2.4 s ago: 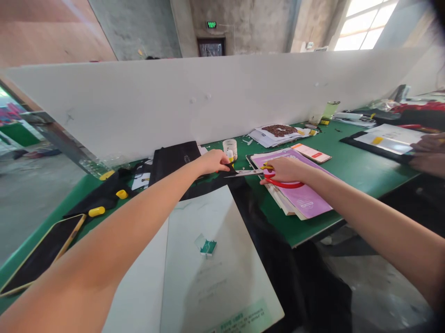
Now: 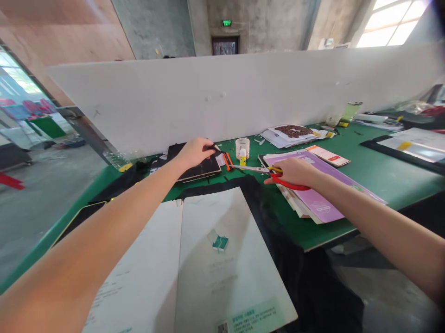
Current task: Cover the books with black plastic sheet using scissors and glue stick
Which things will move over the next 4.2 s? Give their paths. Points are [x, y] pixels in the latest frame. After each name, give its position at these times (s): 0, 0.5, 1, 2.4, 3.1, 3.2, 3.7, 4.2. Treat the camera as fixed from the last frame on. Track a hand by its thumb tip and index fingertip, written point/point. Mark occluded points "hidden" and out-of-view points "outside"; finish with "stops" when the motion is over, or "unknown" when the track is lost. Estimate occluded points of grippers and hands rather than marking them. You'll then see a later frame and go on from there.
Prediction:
scissors with red and yellow handles: [271, 172] [280, 175] [285, 170] [256, 171] [256, 185] [255, 185] [256, 183] [247, 174]
small black plastic offcut: [215, 149] [194, 170] hidden hidden hidden hidden hidden hidden
left hand: [216, 153]/[217, 154] [200, 171]/[197, 170] [222, 158]/[220, 154] [187, 200]/[191, 202] [183, 205]/[196, 206] [182, 205]/[196, 203] [214, 202]/[218, 191] [218, 207]/[224, 196]
right hand: [266, 182]/[281, 177] [272, 182]/[286, 179] [278, 174]/[290, 174] [247, 179]/[252, 175] [263, 188]/[255, 183] [262, 189]/[256, 186] [260, 190]/[255, 189] [234, 176]/[247, 185]

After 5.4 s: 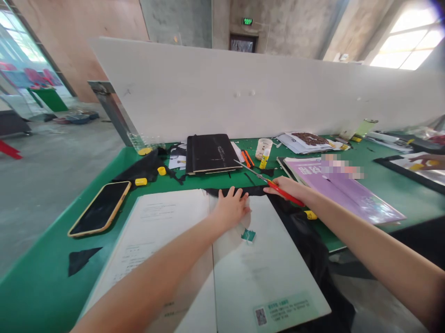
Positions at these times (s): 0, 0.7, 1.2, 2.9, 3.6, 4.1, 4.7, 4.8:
scissors with red and yellow handles: [271, 184] [240, 166] [240, 171] [243, 173] stops
large black plastic sheet: [309, 242] [308, 245] [308, 245] hidden [302, 261] [317, 261] [305, 257] [305, 258]
left hand: [250, 208]/[249, 195] [256, 214]/[253, 196] [256, 214]/[254, 197] [270, 209]/[267, 196] [270, 208]/[268, 195] [273, 212]/[269, 196] [265, 215]/[263, 209] [260, 211]/[261, 211]
right hand: [262, 193]/[278, 193] [250, 164]/[245, 162] [252, 169]/[251, 161] unknown

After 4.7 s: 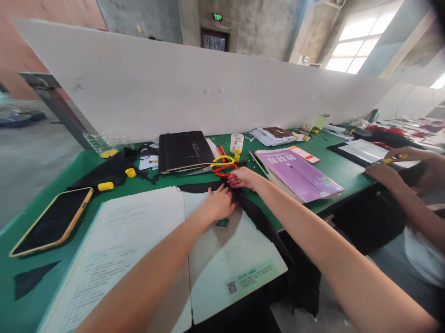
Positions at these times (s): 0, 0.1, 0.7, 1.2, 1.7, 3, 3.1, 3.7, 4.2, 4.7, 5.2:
large black plastic sheet: [273, 233] [272, 234] [272, 236] [272, 237] [270, 234] [270, 261] [266, 258] [263, 255] [264, 257] [265, 251] [270, 242]
left hand: [236, 202]/[235, 197] [231, 199]/[233, 199] [212, 188]/[218, 179] [222, 194]/[224, 182] [222, 193]/[223, 182] [230, 199]/[225, 182] [229, 200]/[225, 182] [221, 190]/[221, 179] [217, 196]/[217, 186] [215, 188]/[217, 189] [224, 186]/[227, 183]
right hand: [228, 175]/[229, 179] [227, 179]/[227, 180] [230, 185]/[225, 183] [242, 199]/[238, 188] [281, 270]/[286, 242] [253, 220]/[246, 206] [234, 210]/[233, 189] [220, 202]/[225, 190] [216, 205]/[224, 186] [225, 184]/[228, 178] [241, 168]/[249, 169]

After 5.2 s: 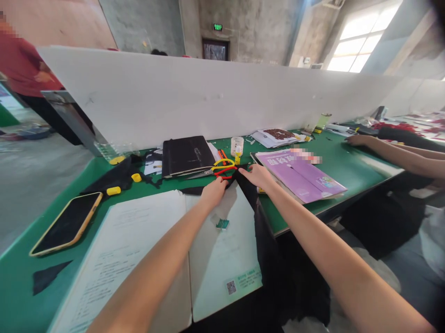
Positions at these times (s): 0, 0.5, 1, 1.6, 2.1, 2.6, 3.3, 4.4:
large black plastic sheet: [268, 242] [278, 235] [276, 238] stops
yellow glue stick: [261, 190] [261, 190] [272, 169] [233, 171] [242, 170] [243, 171] [233, 168] [239, 167]
left hand: [224, 188]/[228, 185] [229, 189]/[238, 184] [236, 192]/[238, 185] [239, 198]/[239, 189] [236, 196]/[232, 184] [219, 199]/[214, 185] [230, 205]/[228, 189] [228, 207]/[227, 189]
right hand: [241, 170]/[249, 172] [259, 173]/[254, 168] [271, 175]/[272, 170] [237, 162]/[236, 164] [248, 165]/[245, 167] [244, 164]/[245, 167] [235, 162]/[233, 172] [250, 158]/[247, 165]

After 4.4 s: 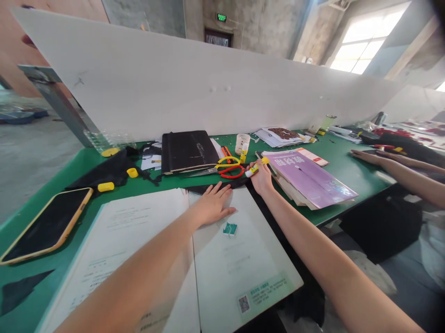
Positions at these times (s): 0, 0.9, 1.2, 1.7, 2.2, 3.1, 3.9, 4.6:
yellow glue stick: [256, 167] [268, 163] [261, 163] [246, 171] [273, 162] [253, 166] [248, 173] [261, 164]
right hand: [261, 157]/[257, 165] [263, 162]/[263, 163] [257, 163]/[257, 160] [242, 173]/[249, 177] [265, 162]/[264, 159] [250, 170]/[254, 172] [243, 174]/[248, 177] [258, 164]/[256, 163]

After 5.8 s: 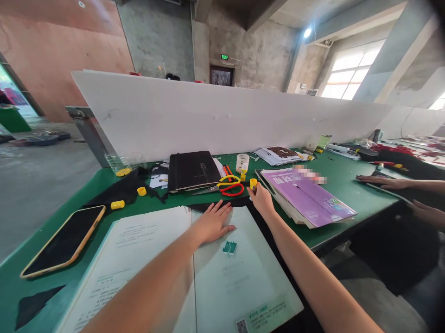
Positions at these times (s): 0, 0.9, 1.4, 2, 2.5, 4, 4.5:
yellow glue stick: [253, 185] [253, 186] [247, 188] [246, 187] [252, 187] [261, 182] [262, 185]
right hand: [249, 188]/[253, 191] [250, 188]/[251, 184] [249, 191]/[249, 189] [244, 189]/[246, 190] [249, 187]/[251, 189] [265, 186]/[257, 174] [261, 195]/[253, 193]

